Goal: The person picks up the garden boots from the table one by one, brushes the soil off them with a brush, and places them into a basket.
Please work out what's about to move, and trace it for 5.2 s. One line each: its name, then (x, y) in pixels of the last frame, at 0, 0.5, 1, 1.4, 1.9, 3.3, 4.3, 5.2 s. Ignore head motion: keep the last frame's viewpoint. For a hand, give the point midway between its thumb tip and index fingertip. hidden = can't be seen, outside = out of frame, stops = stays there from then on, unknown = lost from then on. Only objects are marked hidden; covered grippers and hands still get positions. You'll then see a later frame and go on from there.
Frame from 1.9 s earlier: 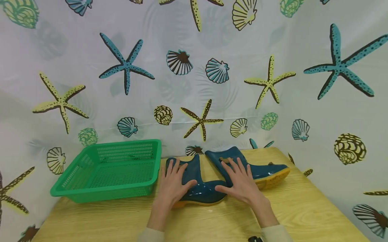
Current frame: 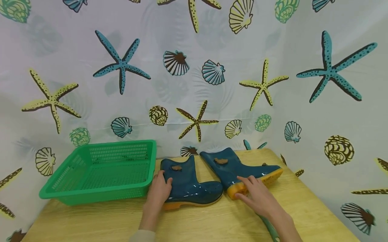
pale green scrub brush: (267, 223) (267, 223) (267, 223) (267, 223) (259, 214) (262, 212) (261, 209) (254, 199)
right hand: (235, 183) (247, 193) (256, 202) (257, 204) (261, 215) (264, 216) (263, 211) (256, 197)

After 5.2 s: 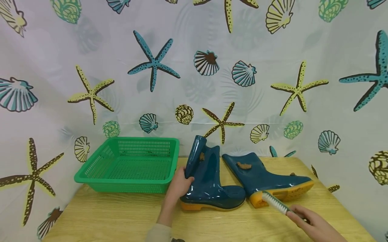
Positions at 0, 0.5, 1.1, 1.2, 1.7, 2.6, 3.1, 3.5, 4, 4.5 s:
pale green scrub brush: (287, 210) (274, 194) (257, 176) (254, 173) (242, 167) (238, 161) (231, 160) (225, 162) (224, 164) (221, 169)
left hand: (192, 170) (193, 169) (196, 157) (196, 155) (193, 151) (191, 155) (194, 155) stops
right hand: (283, 208) (271, 191) (256, 176) (253, 173) (242, 167) (240, 162) (235, 161) (229, 164) (228, 165) (225, 169)

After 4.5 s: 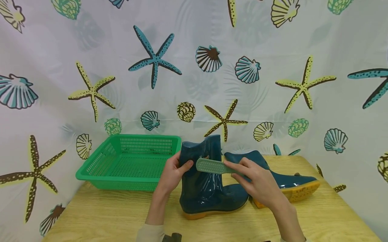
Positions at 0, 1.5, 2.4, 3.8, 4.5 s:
pale green scrub brush: (223, 168) (228, 165) (231, 173) (225, 173) (222, 174)
right hand: (227, 168) (233, 166) (236, 171) (231, 171) (227, 173)

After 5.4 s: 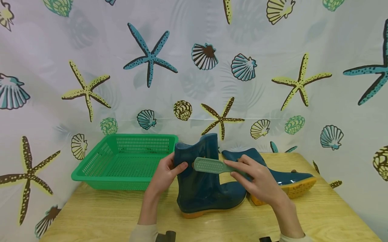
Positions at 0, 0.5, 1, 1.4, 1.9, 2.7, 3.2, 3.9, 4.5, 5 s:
pale green scrub brush: (222, 167) (220, 172) (221, 175) (224, 165) (225, 169) (219, 168) (217, 175) (225, 170) (231, 170) (243, 156)
right hand: (227, 167) (226, 171) (227, 173) (229, 166) (231, 168) (225, 168) (223, 174) (231, 169) (236, 168) (247, 157)

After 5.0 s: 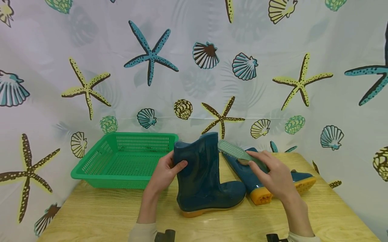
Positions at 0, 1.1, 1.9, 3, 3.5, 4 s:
pale green scrub brush: (243, 155) (244, 159) (235, 164) (226, 171) (234, 166) (237, 163)
left hand: (190, 157) (185, 155) (182, 147) (192, 162) (198, 164) (200, 159)
right hand: (247, 157) (246, 158) (240, 164) (230, 170) (239, 167) (243, 165)

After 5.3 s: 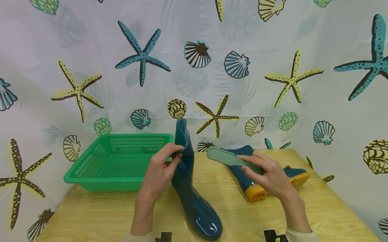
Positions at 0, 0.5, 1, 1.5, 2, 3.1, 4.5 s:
pale green scrub brush: (234, 159) (231, 162) (230, 166) (229, 163) (229, 163) (226, 158) (228, 157)
right hand: (240, 162) (237, 164) (236, 166) (234, 164) (235, 164) (231, 160) (233, 160)

